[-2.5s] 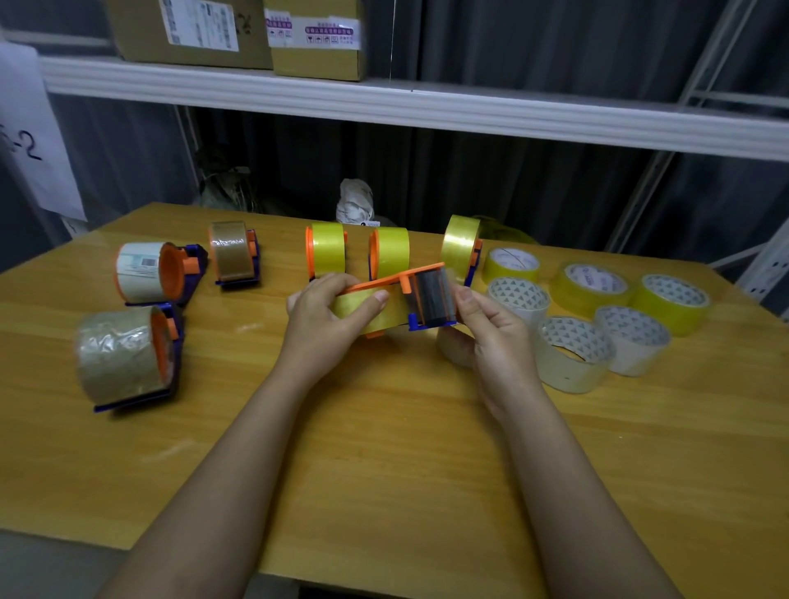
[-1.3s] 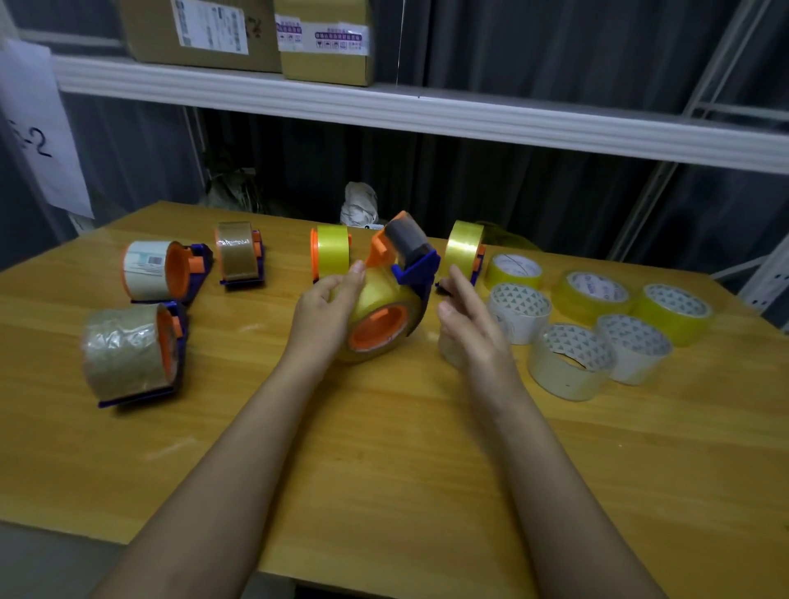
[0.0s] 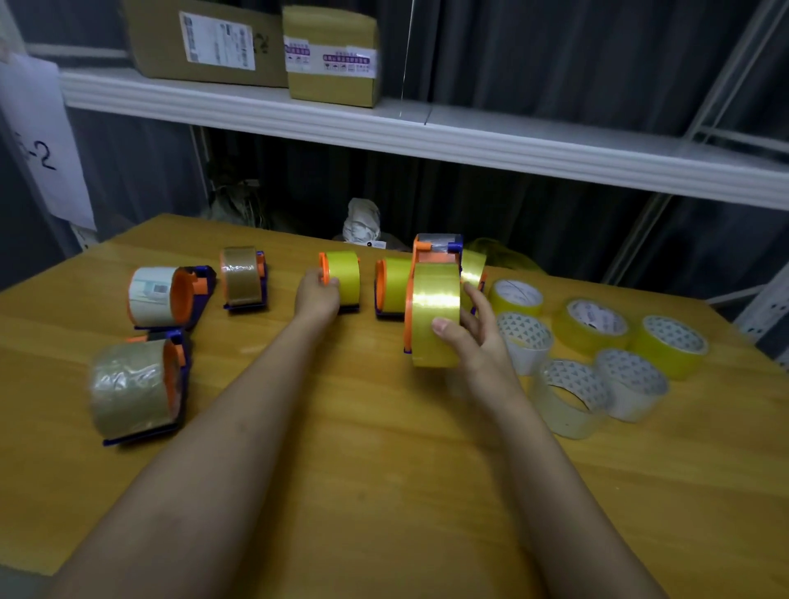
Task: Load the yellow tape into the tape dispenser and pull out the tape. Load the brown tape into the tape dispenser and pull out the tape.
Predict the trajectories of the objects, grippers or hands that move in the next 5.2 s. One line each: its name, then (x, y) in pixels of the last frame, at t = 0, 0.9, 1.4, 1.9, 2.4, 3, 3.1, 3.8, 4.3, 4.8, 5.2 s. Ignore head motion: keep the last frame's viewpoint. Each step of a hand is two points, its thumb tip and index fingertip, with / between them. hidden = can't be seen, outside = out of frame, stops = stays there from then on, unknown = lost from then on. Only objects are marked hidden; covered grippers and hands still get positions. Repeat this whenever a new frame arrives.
tape dispenser with large yellowish roll: (434, 306) (409, 279) (314, 247) (293, 270) (303, 266) stops
tape dispenser with bright yellow roll: (341, 279) (365, 279) stops
orange and blue tape dispenser: (251, 283) (251, 283) (251, 283) (243, 285) (245, 287) (323, 264) (337, 298) (382, 376) (397, 373) (400, 384) (403, 384)
brown tape roll: (240, 275) (240, 275) (240, 275) (233, 267) (230, 257) (293, 240) (305, 275) (363, 356) (377, 356) (386, 367) (385, 368)
left hand: (335, 273)/(326, 272) (358, 277)/(358, 272) (242, 231)/(246, 215) (232, 256)/(213, 239) (232, 249)/(232, 250) (266, 198)/(295, 205) (290, 214)/(317, 228) (338, 301)/(358, 309) (376, 348)/(367, 301) (374, 349)/(372, 305) (372, 348)/(372, 311)
right hand: (425, 319)/(459, 276) (394, 284)/(422, 254) (313, 218)/(312, 233) (287, 235)/(300, 254) (306, 240)/(322, 220) (359, 248)/(366, 205) (356, 276)/(363, 221) (377, 375)/(387, 324) (399, 370)/(409, 319) (404, 374)/(412, 330) (401, 376)/(409, 330)

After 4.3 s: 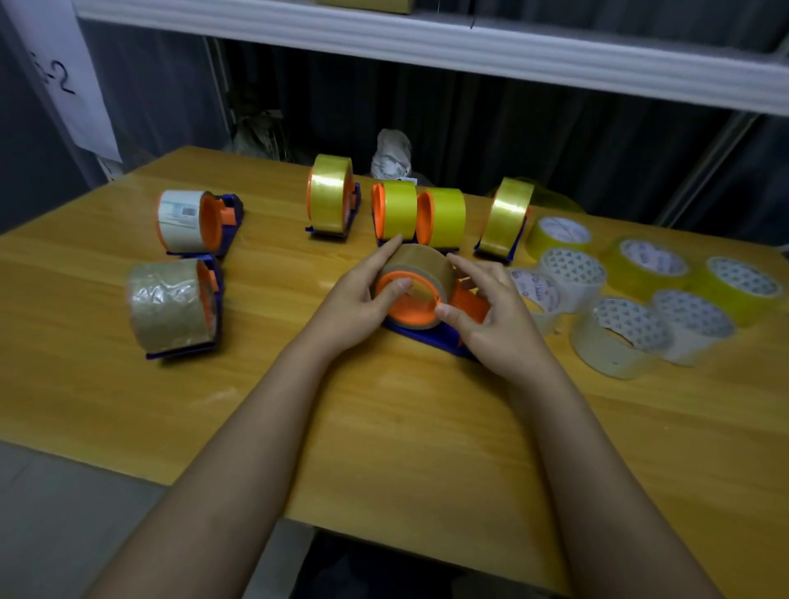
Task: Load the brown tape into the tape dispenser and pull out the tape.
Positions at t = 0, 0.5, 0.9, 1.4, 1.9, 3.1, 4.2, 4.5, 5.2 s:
orange and blue tape dispenser: (433, 308) (437, 320) (441, 320) (441, 321) (442, 321) (433, 305) (441, 290) (456, 263) (448, 252)
brown tape roll: (414, 287) (424, 298) (423, 298) (428, 298) (433, 296) (432, 284) (439, 268) (436, 289) (433, 298)
left hand: (411, 280)/(402, 231) (409, 281)/(409, 234) (407, 281)/(407, 240) (413, 283)/(408, 241) (414, 283)/(411, 236) (413, 277)/(412, 235) (430, 261)/(407, 223) (401, 218)/(416, 246) (401, 234)/(428, 259)
right hand: (436, 305)/(448, 251) (441, 309)/(451, 262) (438, 310)/(447, 262) (442, 304)/(451, 260) (443, 305)/(455, 260) (454, 291)/(460, 247) (475, 265)/(481, 226) (476, 272)/(461, 228) (496, 256)/(477, 224)

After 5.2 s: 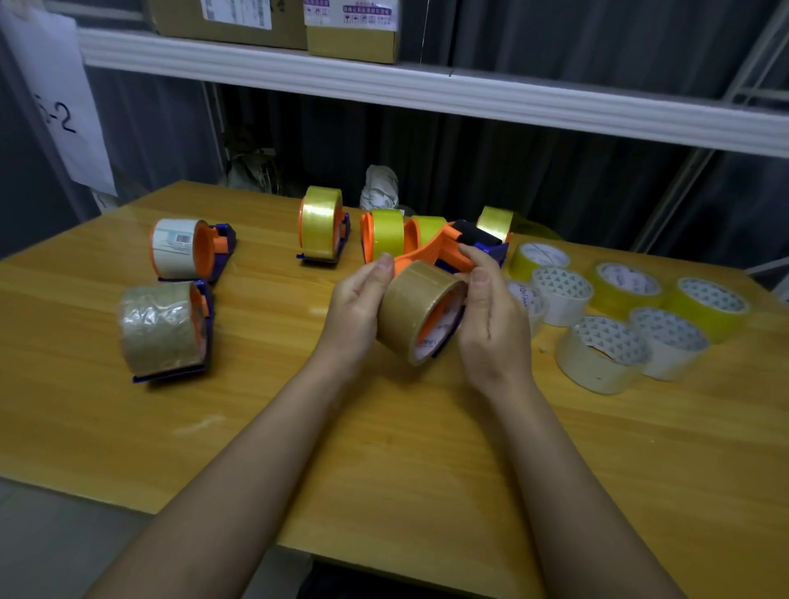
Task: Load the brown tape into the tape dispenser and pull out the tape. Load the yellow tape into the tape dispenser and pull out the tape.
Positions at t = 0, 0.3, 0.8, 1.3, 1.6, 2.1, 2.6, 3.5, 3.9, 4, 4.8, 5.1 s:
orange and blue tape dispenser: (434, 266) (417, 255) (441, 243) (427, 246) (378, 235) (371, 234) (417, 230) (551, 142) (523, 133) (511, 136) (439, 227) (444, 228)
brown tape roll: (422, 312) (399, 286) (450, 305) (447, 290) (501, 281) (442, 329) (451, 351) stops
yellow tape roll: (540, 262) (540, 262) (540, 262) (540, 262) (540, 262) (540, 262) (540, 262) (539, 258) (549, 226) (552, 195) (464, 275) (470, 276)
left hand: (390, 251)/(416, 275) (350, 242)/(388, 247) (438, 288)/(434, 309) (379, 249)/(402, 273) (325, 229)/(348, 239) (345, 243)/(367, 260) (395, 245)/(405, 270) (544, 140)/(534, 167) (515, 133)/(506, 158) (502, 132)/(498, 160) (409, 249)/(430, 260) (409, 245)/(434, 258)
right hand: (479, 269)/(461, 242) (477, 266)/(471, 246) (474, 252)/(430, 263) (442, 272)/(462, 242) (538, 255)/(532, 242) (411, 344)/(431, 286) (491, 284)/(489, 282) (518, 249)/(550, 224) (531, 219)/(567, 187) (538, 191)/(581, 154) (475, 256)/(485, 221) (475, 260)/(488, 225)

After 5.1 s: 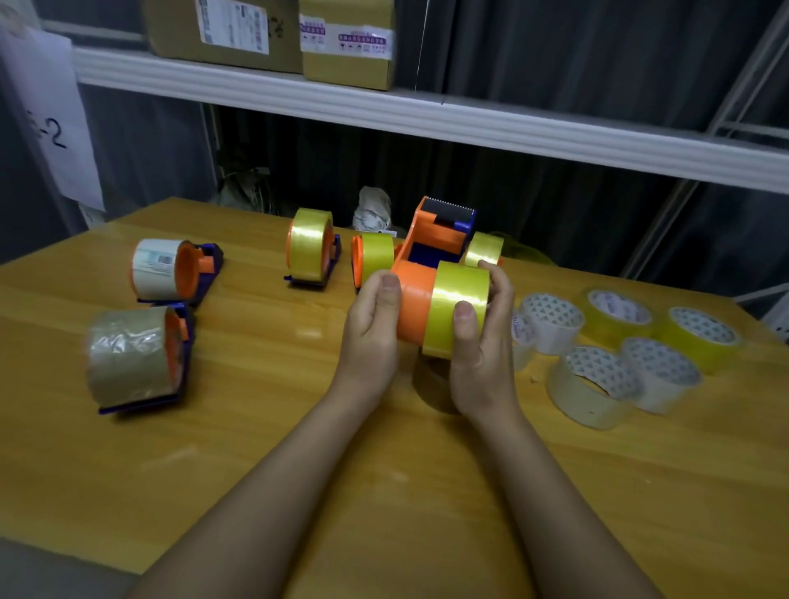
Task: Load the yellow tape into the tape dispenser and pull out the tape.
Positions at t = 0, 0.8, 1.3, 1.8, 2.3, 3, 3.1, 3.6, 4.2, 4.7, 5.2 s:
orange and blue tape dispenser: (429, 261) (431, 250) (436, 277) (458, 259) (436, 254) (441, 258) (444, 259) (441, 258) (447, 254) (446, 255) (441, 259)
yellow tape roll: (456, 310) (412, 291) (431, 319) (446, 306) (414, 307) stops
left hand: (393, 277)/(419, 290) (363, 264)/(395, 267) (392, 260)/(422, 277) (407, 269)/(442, 293) (412, 298)/(423, 281) (412, 318)/(430, 282) (415, 320)/(436, 284) (413, 313)/(430, 286) (413, 312)/(428, 289) stops
right hand: (460, 295)/(474, 257) (470, 288)/(442, 337) (481, 285)/(454, 275) (505, 286)/(476, 281) (397, 355)/(444, 249) (409, 353)/(447, 265) (416, 337)/(450, 270) (413, 348)/(447, 267) (416, 335)/(449, 267) (415, 332)/(452, 267) (418, 340)/(451, 269)

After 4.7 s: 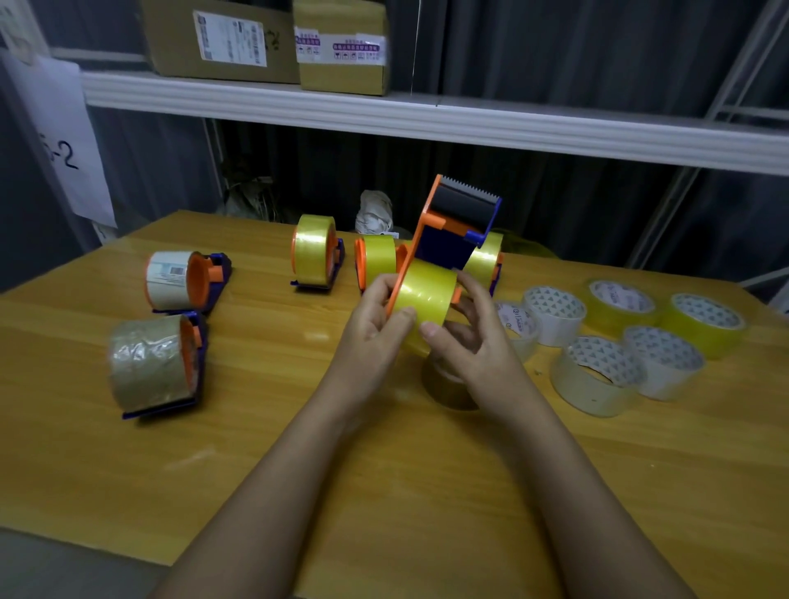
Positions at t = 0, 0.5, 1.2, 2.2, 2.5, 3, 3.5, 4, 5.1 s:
left hand: (415, 307)/(428, 287) (414, 306)/(428, 289) (410, 306)/(425, 288) (415, 310)/(426, 291) (414, 305)/(427, 292) (412, 301)/(424, 288) (406, 303)/(421, 287) (407, 309)/(422, 287) (396, 303)/(420, 283)
right hand: (417, 325)/(451, 262) (421, 333)/(450, 264) (412, 334)/(451, 258) (415, 335)/(449, 263) (415, 339)/(452, 262) (410, 348)/(449, 260) (407, 359)/(439, 268) stops

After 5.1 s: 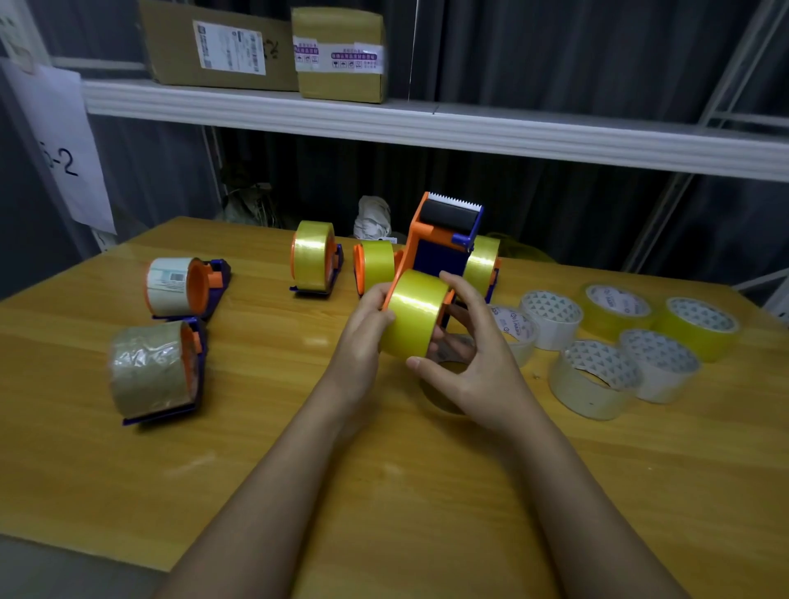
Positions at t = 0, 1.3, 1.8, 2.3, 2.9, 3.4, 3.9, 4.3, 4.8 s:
left hand: (394, 308)/(418, 289) (401, 294)/(419, 295) (396, 299)/(417, 287) (403, 314)/(421, 290) (415, 318)/(418, 290) (417, 324)/(420, 292) (421, 327)/(422, 293) (430, 330)/(421, 294) (424, 325)/(421, 295)

